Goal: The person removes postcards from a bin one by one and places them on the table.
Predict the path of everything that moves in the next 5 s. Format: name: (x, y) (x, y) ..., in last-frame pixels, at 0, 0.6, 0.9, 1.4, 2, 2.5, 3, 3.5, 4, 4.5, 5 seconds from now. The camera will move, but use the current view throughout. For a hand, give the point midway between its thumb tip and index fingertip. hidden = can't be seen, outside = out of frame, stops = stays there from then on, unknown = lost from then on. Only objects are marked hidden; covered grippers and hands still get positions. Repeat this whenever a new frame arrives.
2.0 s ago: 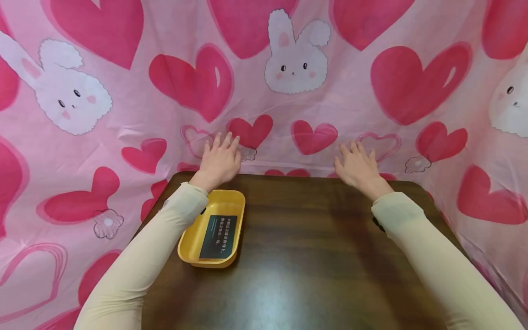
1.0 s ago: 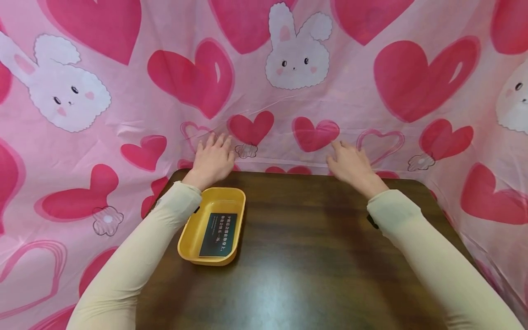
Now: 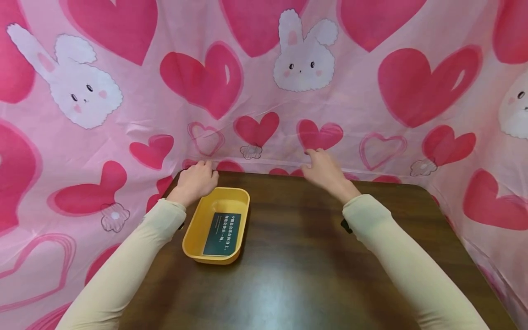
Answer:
left hand: (211, 171) (197, 198) (194, 212) (195, 223) stops
right hand: (304, 158) (283, 163) (276, 164) (263, 167) (238, 185) (224, 210) (218, 220) (222, 224) (221, 226) (225, 226) (225, 226)

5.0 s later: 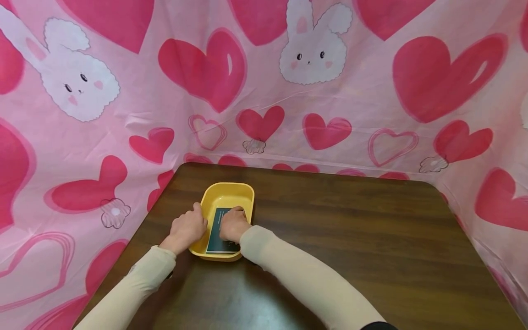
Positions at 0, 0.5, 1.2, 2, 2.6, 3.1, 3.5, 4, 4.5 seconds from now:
dark green postcard with white text: (225, 230) (224, 231) (219, 230) (217, 230) (217, 229) (219, 229) (221, 227) (227, 224) (234, 216)
right hand: (228, 223) (228, 223) (223, 219) (222, 218) (224, 216) (224, 220) (229, 222) (237, 217) (242, 209)

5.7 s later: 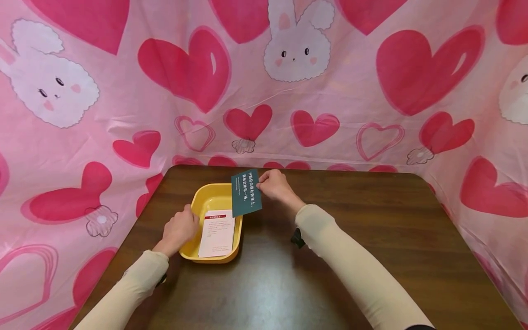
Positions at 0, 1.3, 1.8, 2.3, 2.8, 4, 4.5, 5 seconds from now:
dark green postcard with white text: (246, 192) (272, 193) (276, 197) (275, 200) stops
right hand: (257, 185) (284, 188) (288, 192) (287, 198) (287, 199) (287, 203) (288, 203) (284, 205)

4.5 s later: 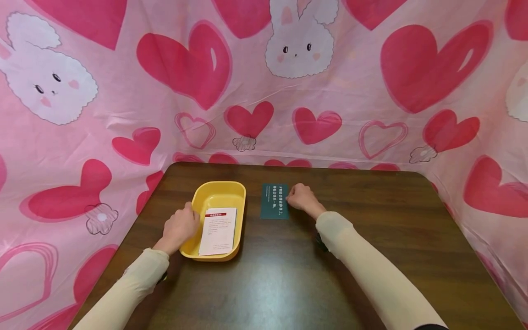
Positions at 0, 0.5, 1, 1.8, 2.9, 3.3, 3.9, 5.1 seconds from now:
right hand: (289, 201) (284, 204) (283, 205) (282, 204) (282, 202) (280, 195) (265, 181) (236, 175)

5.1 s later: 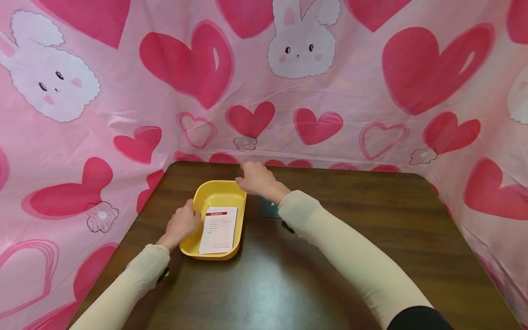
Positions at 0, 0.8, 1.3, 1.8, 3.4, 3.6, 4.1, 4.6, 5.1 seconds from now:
right hand: (237, 175) (219, 195) (216, 215) (217, 224) (224, 224) (225, 222) (221, 217) stops

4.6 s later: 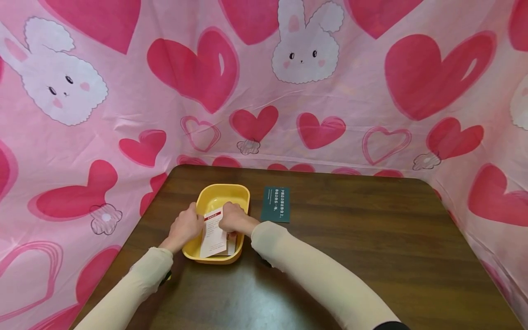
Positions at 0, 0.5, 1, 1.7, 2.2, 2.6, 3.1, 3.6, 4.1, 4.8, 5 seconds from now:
white postcard with red header: (214, 232) (215, 230) (219, 226) (231, 213) (240, 208) (245, 205) (257, 202) (269, 198) (280, 198) (289, 200) (290, 201)
right hand: (221, 225) (222, 223) (225, 220) (238, 204) (248, 200) (254, 199) (268, 196) (280, 193) (292, 193) (301, 196) (303, 196)

